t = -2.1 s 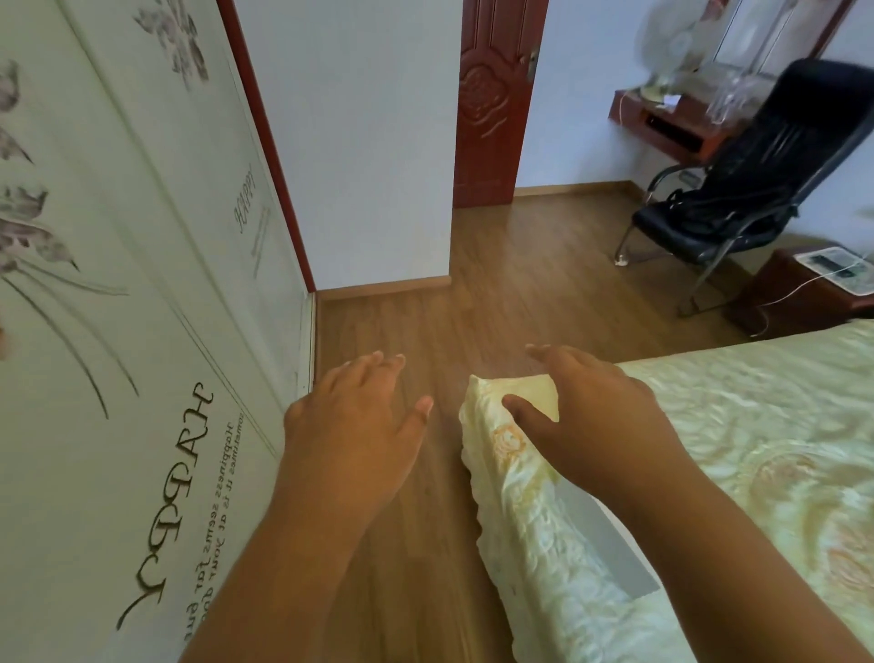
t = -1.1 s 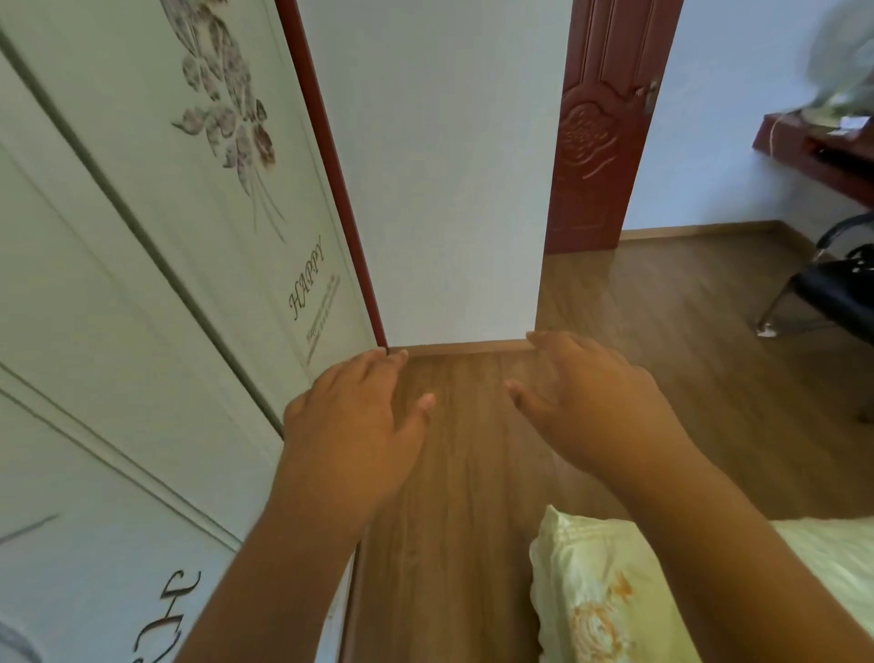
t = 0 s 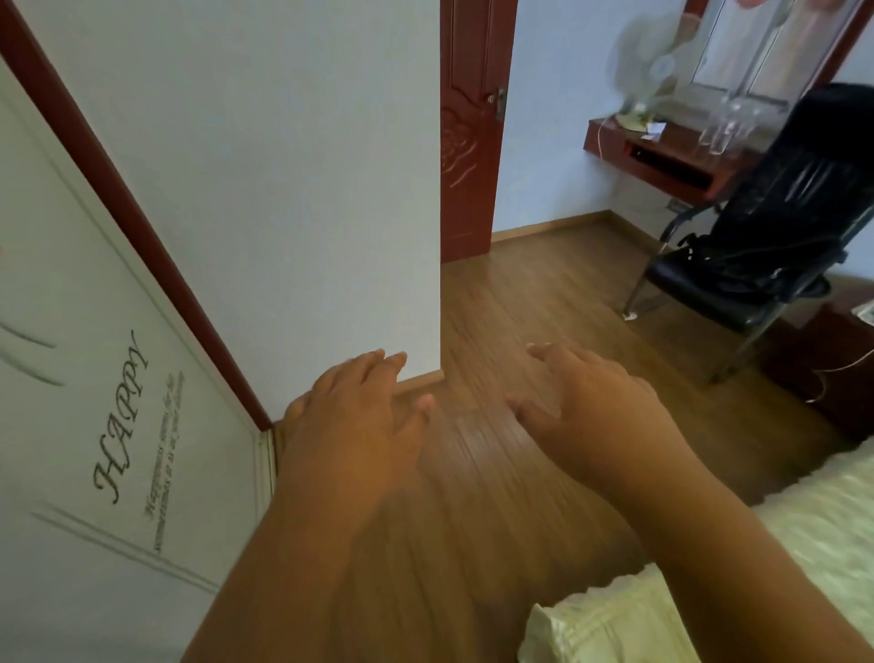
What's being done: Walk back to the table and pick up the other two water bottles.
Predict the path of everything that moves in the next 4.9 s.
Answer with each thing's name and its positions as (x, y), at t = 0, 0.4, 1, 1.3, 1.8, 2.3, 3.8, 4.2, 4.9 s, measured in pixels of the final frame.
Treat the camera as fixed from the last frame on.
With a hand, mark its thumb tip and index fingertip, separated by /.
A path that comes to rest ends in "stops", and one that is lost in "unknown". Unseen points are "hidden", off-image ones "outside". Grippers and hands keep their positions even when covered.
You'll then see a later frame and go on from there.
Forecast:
left hand: (427, 392)/(398, 340) (395, 337)/(376, 302) (451, 215)/(432, 193) (472, 203)/(455, 187) (499, 159)/(496, 149) (505, 162)/(507, 154) (604, 123)/(606, 117) (590, 115)/(591, 109) (614, 92)/(612, 86)
right hand: (504, 394)/(528, 333) (462, 338)/(488, 299) (481, 218)/(498, 200) (501, 202)/(518, 188) (524, 168)/(547, 156) (525, 169)/(551, 161) (622, 129)/(642, 126) (604, 119)/(622, 115) (632, 96)/(647, 91)

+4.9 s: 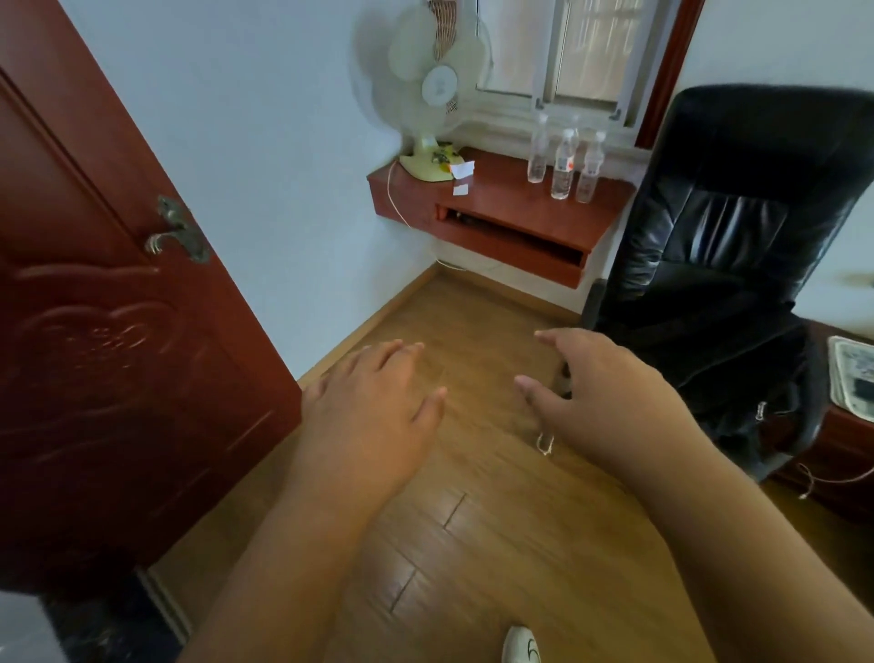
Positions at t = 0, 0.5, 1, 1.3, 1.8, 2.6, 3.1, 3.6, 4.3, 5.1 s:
left hand: (443, 377)/(420, 327) (467, 312)/(441, 278) (439, 232)/(426, 210) (406, 211)/(398, 192) (414, 191)/(408, 177) (489, 124)/(478, 110) (501, 97)/(497, 87) (489, 106)/(490, 98) (523, 91)/(523, 82) (554, 113)/(555, 108)
right hand: (509, 377)/(534, 321) (518, 302)/(537, 256) (481, 227)/(504, 195) (442, 209)/(466, 182) (446, 187)/(466, 168) (514, 119)/(529, 102) (529, 99)/(547, 89) (513, 107)/(534, 99) (553, 91)/(567, 91) (586, 132)/(597, 127)

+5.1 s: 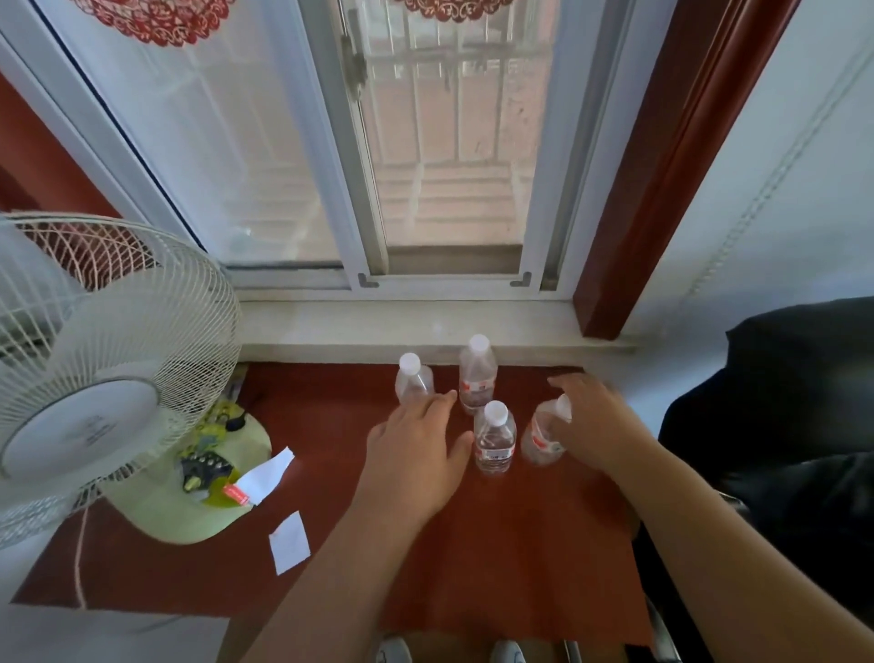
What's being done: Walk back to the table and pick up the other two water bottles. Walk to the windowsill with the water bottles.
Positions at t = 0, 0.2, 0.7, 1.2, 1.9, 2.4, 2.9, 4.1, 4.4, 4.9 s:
clear water bottle with white cap and red label: (494, 439) (494, 439) (502, 431) (498, 442) (477, 475) (476, 476) (476, 464) (493, 454) (563, 530) outside
clear water bottle with white cap and red label: (545, 432) (545, 432) (552, 446) (556, 459) (530, 470) (528, 473) (534, 451) (573, 478) (649, 606) outside
left hand: (470, 427)/(454, 387) (482, 422)/(469, 386) (508, 434)/(508, 396) (503, 441)/(501, 417) (481, 473)/(485, 448) (494, 476)/(483, 444) (492, 442)/(478, 416) (523, 445)/(517, 398) (612, 551)/(614, 485) outside
right hand: (547, 418)/(550, 377) (561, 428)/(552, 390) (579, 442)/(563, 408) (572, 446)/(565, 412) (538, 462)/(532, 428) (528, 473)/(525, 439) (543, 441)/(545, 398) (573, 468)/(607, 427) (663, 611)/(717, 581) outside

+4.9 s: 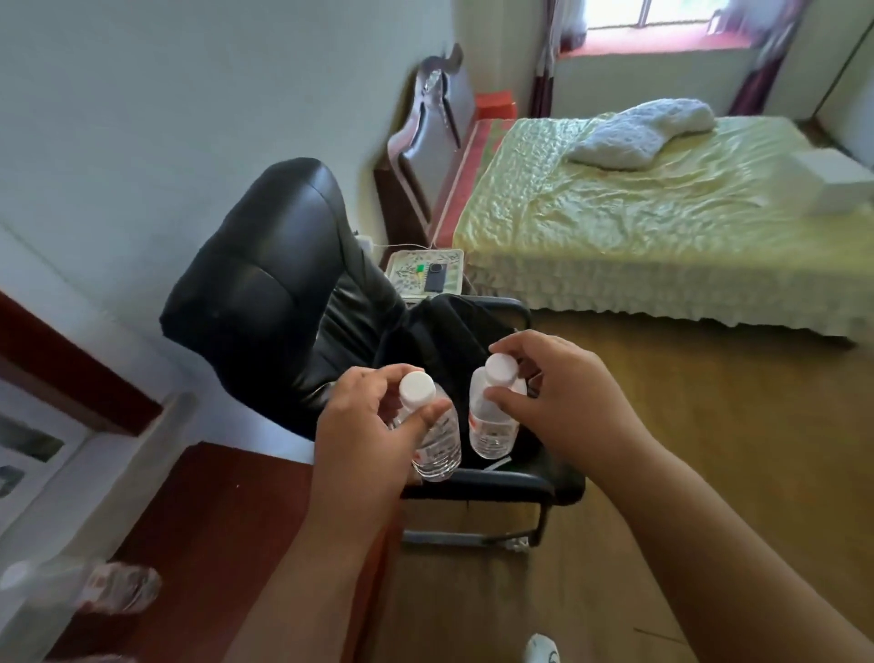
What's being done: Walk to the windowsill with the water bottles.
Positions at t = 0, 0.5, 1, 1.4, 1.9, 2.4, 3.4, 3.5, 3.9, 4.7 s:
clear water bottle with white cap and red label: (432, 431) (605, 393) (716, 459) outside outside outside outside outside outside outside
clear water bottle with white cap and red label: (496, 409) (679, 391) (807, 539) outside outside outside outside outside outside outside
left hand: (445, 405)/(422, 372) (634, 371)/(613, 336) (758, 459)/(758, 416) outside outside outside outside outside outside outside
right hand: (488, 394)/(490, 356) (678, 374)/(693, 341) (822, 522)/(867, 497) outside outside outside outside outside outside outside

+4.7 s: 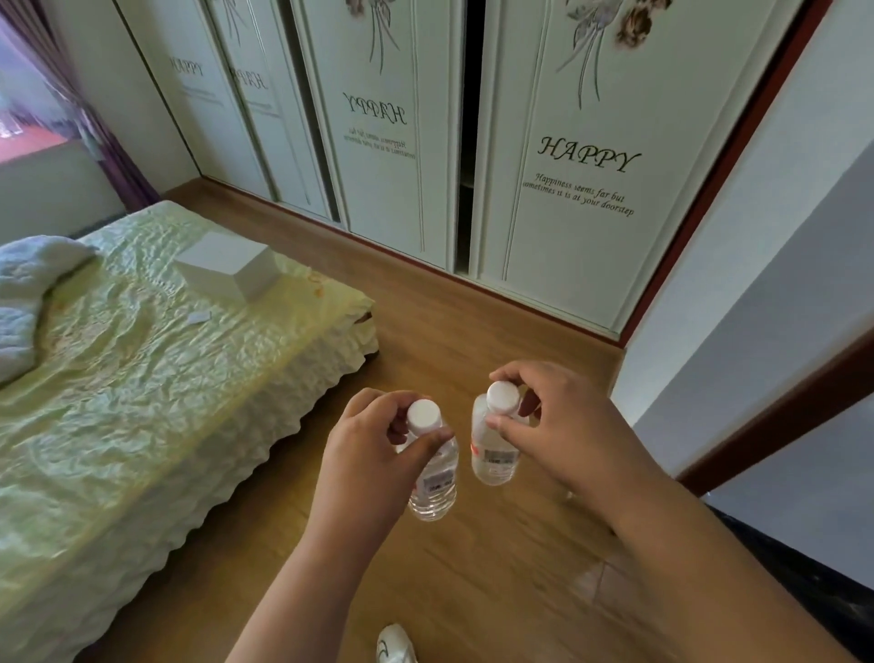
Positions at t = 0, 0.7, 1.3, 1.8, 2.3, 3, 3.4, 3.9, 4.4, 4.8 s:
clear water bottle with white cap and red label: (432, 465) (353, 339) (408, 236) (432, 218) (428, 179) (388, 146) (405, 121) (414, 112) (400, 88) (362, 80)
clear water bottle with white cap and red label: (496, 436) (411, 319) (453, 225) (466, 206) (460, 175) (418, 141) (430, 116) (436, 108) (422, 87) (383, 80)
left hand: (452, 432)/(431, 401) (369, 314)/(359, 293) (416, 221)/(402, 207) (438, 199)/(422, 188) (436, 165)/(426, 155) (398, 132)/(389, 127) (411, 110)/(401, 102) (417, 101)/(407, 95) (403, 81)/(395, 73) (367, 73)/(359, 65)
right hand: (487, 423)/(490, 376) (406, 313)/(410, 281) (449, 221)/(449, 195) (462, 203)/(460, 179) (457, 171)/(458, 152) (419, 138)/(420, 121) (428, 111)/(428, 98) (434, 105)/(432, 93) (420, 84)/(420, 72) (381, 76)/(381, 65)

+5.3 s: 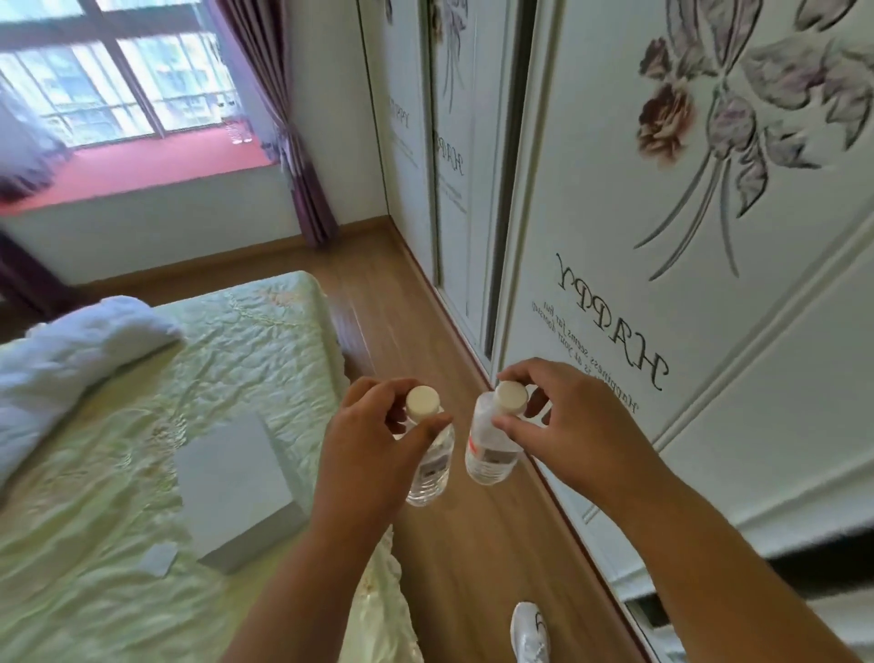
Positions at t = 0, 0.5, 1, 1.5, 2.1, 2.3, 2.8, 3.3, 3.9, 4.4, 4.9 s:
clear water bottle with white cap and red label: (427, 450) (468, 343) (485, 299) (421, 232) (349, 219) (340, 203) (360, 154) (356, 143) (306, 120) (303, 112) (314, 84)
clear water bottle with white cap and red label: (494, 435) (512, 325) (527, 288) (458, 222) (385, 207) (375, 190) (382, 146) (379, 137) (327, 115) (323, 106) (328, 81)
left hand: (449, 418)/(427, 388) (476, 320)/(446, 300) (495, 282)/(476, 260) (431, 219)/(416, 200) (358, 203)/(344, 193) (349, 189)/(335, 180) (364, 143)/(349, 135) (361, 134)/(350, 126) (311, 112)/(302, 105) (307, 102)/(297, 101) (314, 74)/(303, 75)
right hand: (495, 424)/(497, 381) (508, 319)/(501, 285) (523, 283)/(520, 253) (457, 216)/(459, 191) (382, 201)/(382, 180) (372, 186)/(371, 165) (380, 143)/(376, 125) (377, 135)/(374, 119) (326, 112)/(325, 99) (321, 104)/(319, 92) (324, 79)/(320, 68)

